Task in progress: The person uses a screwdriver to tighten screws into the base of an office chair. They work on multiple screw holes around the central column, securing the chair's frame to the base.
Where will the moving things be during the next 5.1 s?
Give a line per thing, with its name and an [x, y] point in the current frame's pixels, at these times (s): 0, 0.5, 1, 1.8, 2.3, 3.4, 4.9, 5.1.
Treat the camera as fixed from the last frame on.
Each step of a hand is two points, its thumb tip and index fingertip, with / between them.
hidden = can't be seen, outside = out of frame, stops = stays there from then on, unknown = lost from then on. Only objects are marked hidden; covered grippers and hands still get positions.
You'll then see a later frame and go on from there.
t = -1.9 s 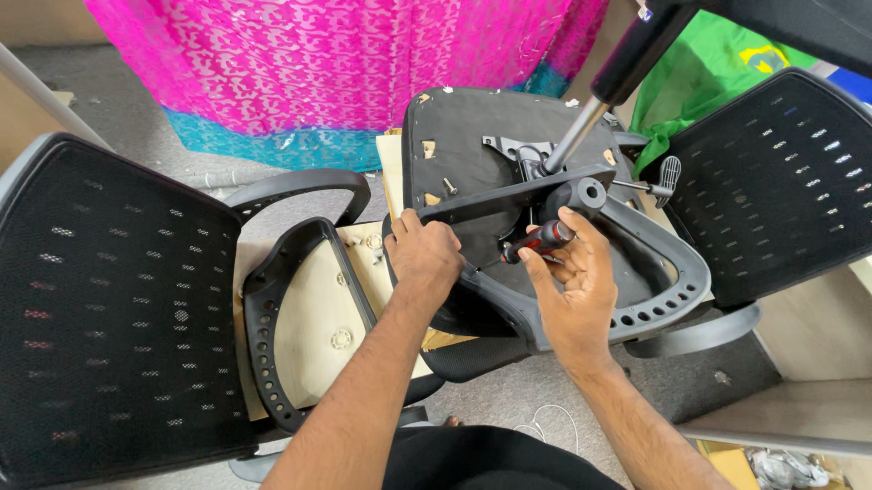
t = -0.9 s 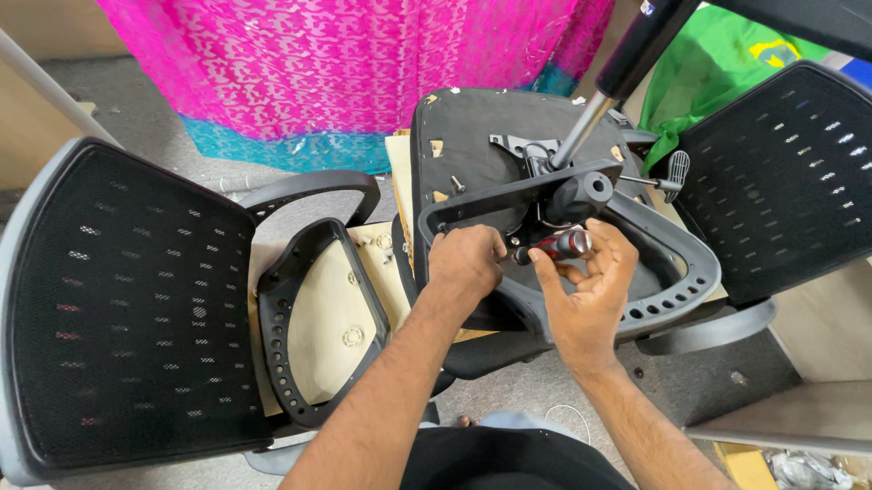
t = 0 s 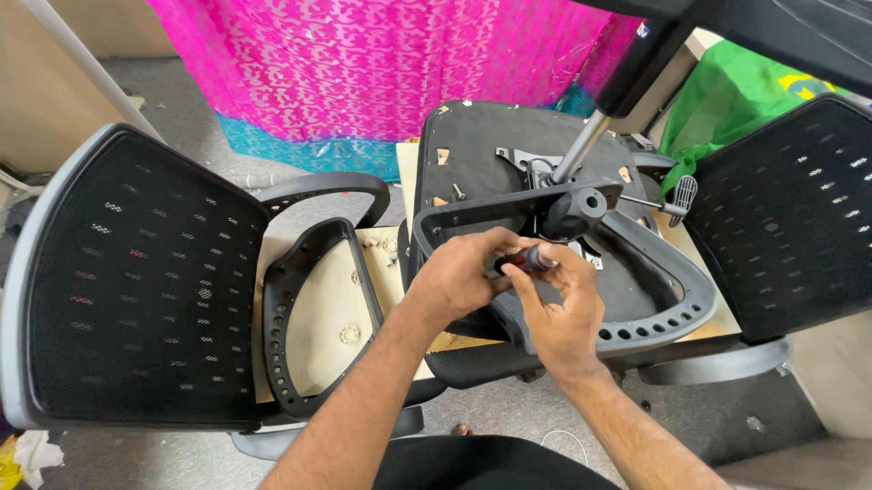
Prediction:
red and black screwdriver: [523, 260] [528, 264] [521, 263] [520, 272] [525, 264] [518, 253] [516, 251] [513, 244]
left hand: [510, 284]/[519, 247] [512, 287]/[519, 250] [514, 286]/[507, 246] [514, 292]/[516, 257] [509, 287]/[516, 251] [513, 274]/[507, 236] [508, 275]/[503, 235] [507, 266]/[495, 232]
right hand: [511, 272]/[544, 246] [517, 280]/[555, 258] [514, 279]/[550, 257] [519, 286]/[549, 266] [519, 278]/[553, 257] [521, 273]/[541, 248] [514, 268]/[535, 241] [509, 263]/[529, 235]

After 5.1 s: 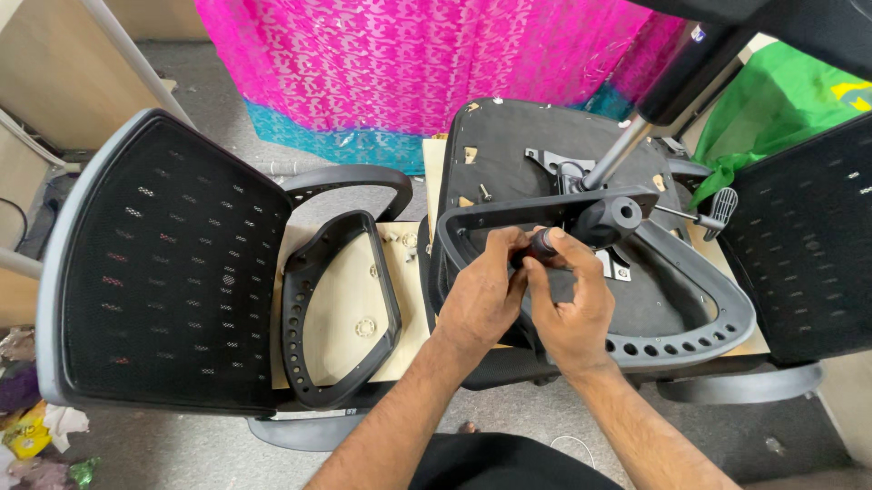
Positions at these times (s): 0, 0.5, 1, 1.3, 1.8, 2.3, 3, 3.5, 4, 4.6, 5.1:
right hand: [532, 266]/[555, 239] [538, 263]/[560, 238] [537, 261]/[551, 231] [530, 253]/[552, 224] [533, 249]/[544, 220] [525, 254]/[535, 228] [522, 251]/[543, 227] [531, 253]/[547, 226] [533, 256]/[546, 228] [521, 251]/[537, 225] [528, 250]/[543, 221]

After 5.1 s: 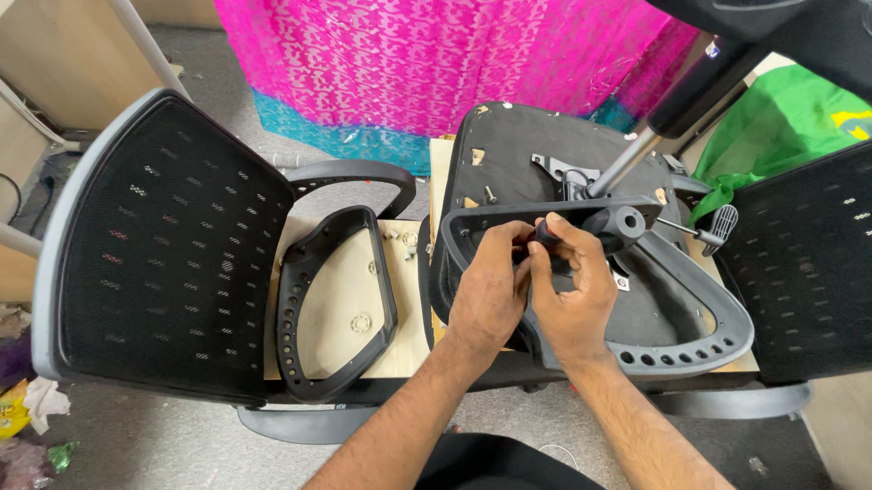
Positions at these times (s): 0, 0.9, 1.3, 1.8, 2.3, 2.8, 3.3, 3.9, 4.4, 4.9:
red and black screwdriver: [542, 234] [542, 233] [538, 232] [545, 227] [548, 230] [546, 235] [567, 248] [648, 286] [631, 299] [727, 313]
black plastic loop armrest with holes: [599, 284] [600, 283] [602, 281] [603, 281] [600, 282] [599, 285] [590, 284] [564, 278] [560, 278] [545, 280]
left hand: [537, 260]/[528, 226] [535, 259]/[532, 220] [534, 255]/[531, 212] [528, 261]/[537, 207] [525, 248]/[546, 202] [521, 247]/[540, 212] [467, 266]/[495, 247] [501, 269]/[518, 268] [528, 288]/[536, 289] [556, 273]/[548, 268]
right hand: [535, 249]/[552, 222] [534, 247]/[548, 222] [539, 248]/[549, 220] [536, 239]/[552, 216] [548, 248]/[561, 217] [533, 249]/[555, 226] [569, 259]/[614, 228] [643, 295]/[698, 291] [626, 309]/[666, 295] [735, 319]/[803, 322]

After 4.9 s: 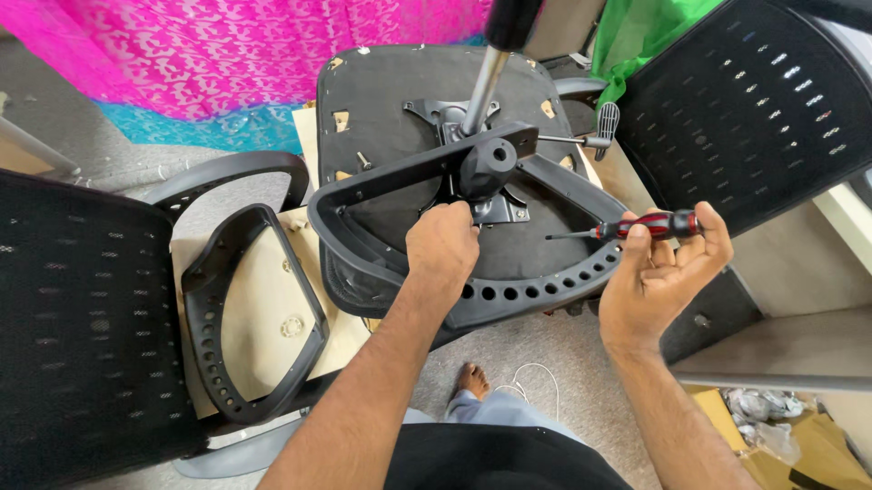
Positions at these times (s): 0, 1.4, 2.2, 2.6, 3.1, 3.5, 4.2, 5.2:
red and black screwdriver: [632, 227] [672, 243] [664, 260] [661, 267] [661, 274] [651, 281] [627, 238] [613, 246]
black plastic loop armrest with holes: [471, 231] [471, 231] [471, 231] [471, 242] [461, 236] [445, 229] [444, 225] [439, 222]
left hand: [475, 230]/[466, 227] [483, 237]/[484, 227] [480, 232]/[476, 226] [477, 231]/[471, 227] [479, 227]/[480, 227] [482, 224]/[478, 220] [567, 229]/[565, 233] [566, 236]/[563, 251]
right hand: [641, 230]/[698, 217] [720, 235]/[733, 231] [652, 208]/[658, 204] [627, 229]/[631, 223] [618, 242]/[625, 245] [600, 259]/[610, 268] [597, 242]/[595, 233] [578, 248]/[576, 242]

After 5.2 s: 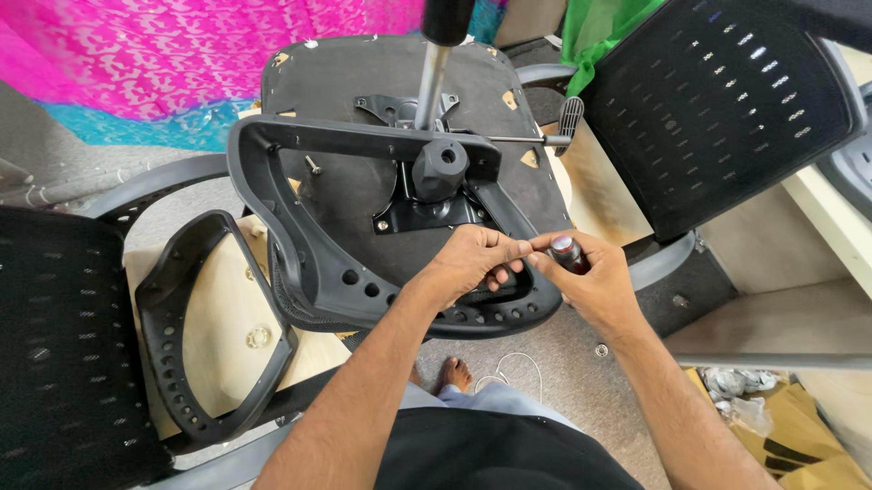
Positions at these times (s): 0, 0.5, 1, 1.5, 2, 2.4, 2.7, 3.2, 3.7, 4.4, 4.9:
red and black screwdriver: [570, 256] [584, 260] [582, 270] [577, 279] [557, 276] [554, 272] [552, 268] [558, 267] [562, 269] [593, 245] [614, 215]
left hand: [525, 245]/[523, 259] [536, 251]/[535, 264] [516, 275]/[497, 280] [531, 294]/[505, 292] [530, 296]/[504, 295] [530, 298]/[504, 297] [533, 302]/[505, 297] [531, 298]/[506, 298] [541, 294]/[512, 297] [539, 294]/[508, 294] [537, 293]/[499, 286]
right hand: [534, 259]/[532, 252] [548, 261]/[544, 256] [554, 277]/[555, 272] [555, 291]/[555, 282] [547, 291]/[560, 284] [548, 291]/[556, 284] [543, 294]/[550, 281] [550, 291]/[543, 283] [557, 289]/[547, 282] [572, 253]/[556, 222] [597, 231]/[617, 180]

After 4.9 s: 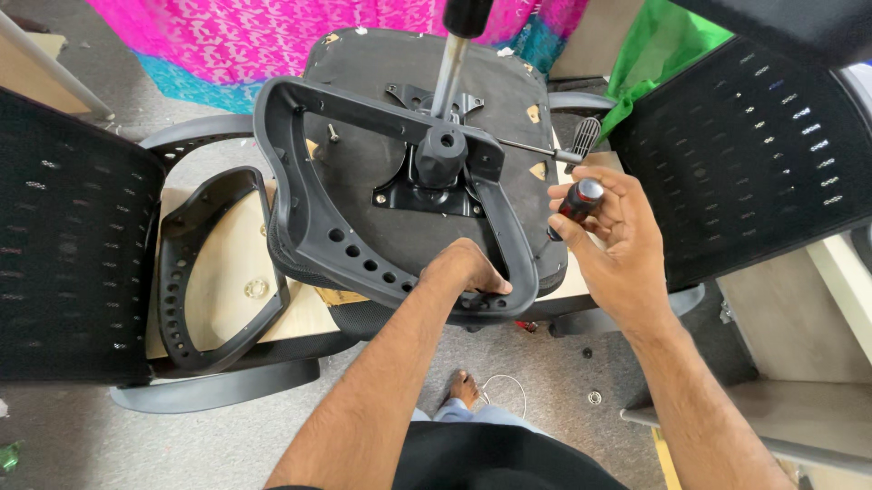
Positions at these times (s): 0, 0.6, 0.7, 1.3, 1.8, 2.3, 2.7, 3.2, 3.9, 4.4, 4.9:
red and black screwdriver: [572, 211] [566, 235] [563, 238] [559, 238] [551, 241] [549, 241] [544, 242] [537, 248] [540, 247] [540, 239] [548, 242]
right hand: [556, 225]/[579, 177] [558, 238]/[589, 186] [556, 242]/[586, 189] [544, 241]/[587, 189] [554, 242]/[584, 196] [555, 240]/[577, 199] [558, 242]/[571, 206] [551, 248]/[561, 213] [549, 242]/[570, 205] [549, 251]/[564, 199] [536, 244]/[573, 207]

